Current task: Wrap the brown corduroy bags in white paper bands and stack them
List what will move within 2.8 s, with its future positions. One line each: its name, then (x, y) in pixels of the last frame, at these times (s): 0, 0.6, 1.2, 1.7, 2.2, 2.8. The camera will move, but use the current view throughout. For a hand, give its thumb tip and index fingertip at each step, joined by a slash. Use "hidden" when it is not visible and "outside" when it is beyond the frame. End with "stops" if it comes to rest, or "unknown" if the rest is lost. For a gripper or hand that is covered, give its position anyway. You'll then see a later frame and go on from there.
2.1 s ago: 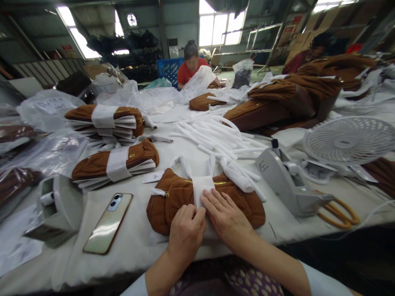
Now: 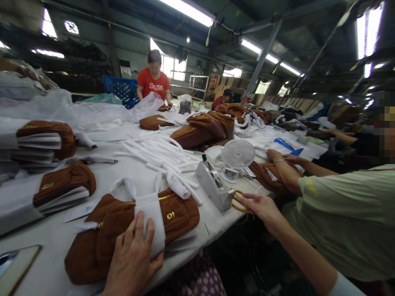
brown corduroy bag: (135, 233) (136, 230) (146, 221) (146, 221) (143, 219) (146, 217)
piece of clear tape: (235, 195) (236, 204) (151, 199) (141, 204) (137, 205) (143, 202)
left hand: (157, 243)/(152, 220) (156, 243)/(152, 215) (161, 248)/(153, 212) (161, 246)/(152, 210) (162, 241)/(145, 204) (164, 239)/(147, 207)
right hand: (237, 197)/(240, 196) (237, 203)/(237, 206) (157, 209)/(158, 215) (148, 203)/(150, 202) (138, 205)/(136, 201) (148, 194)/(142, 194)

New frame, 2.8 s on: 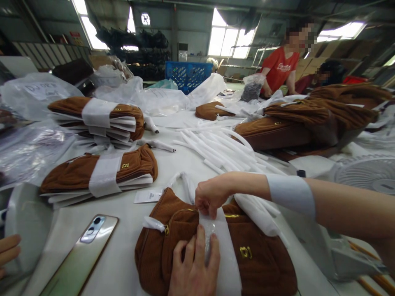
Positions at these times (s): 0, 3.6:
brown corduroy bag: (213, 251) (97, 161)
white paper band: (221, 247) (99, 158)
left hand: outside/(214, 236) (76, 160)/(86, 157)
right hand: (216, 217)/(210, 216) (241, 223)/(236, 217)

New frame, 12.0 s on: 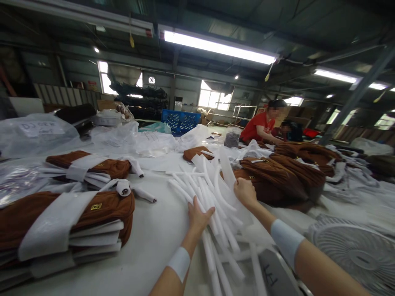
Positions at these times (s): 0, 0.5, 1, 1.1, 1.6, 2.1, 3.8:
white paper band: (229, 174) (231, 176) outside outside outside (169, 242) hidden
bunch of white foam tubes: (209, 201) (203, 220) stops
left hand: (212, 209)/(195, 197) (184, 211)/(177, 209) (156, 281)/(139, 247) outside/(137, 258) outside/(151, 268) (176, 272)/(174, 251) (163, 277)/(170, 268)
right hand: (236, 182)/(235, 185) (242, 171)/(240, 169) outside outside outside/(231, 285) (264, 290)/(258, 260) (209, 246)/(203, 237)

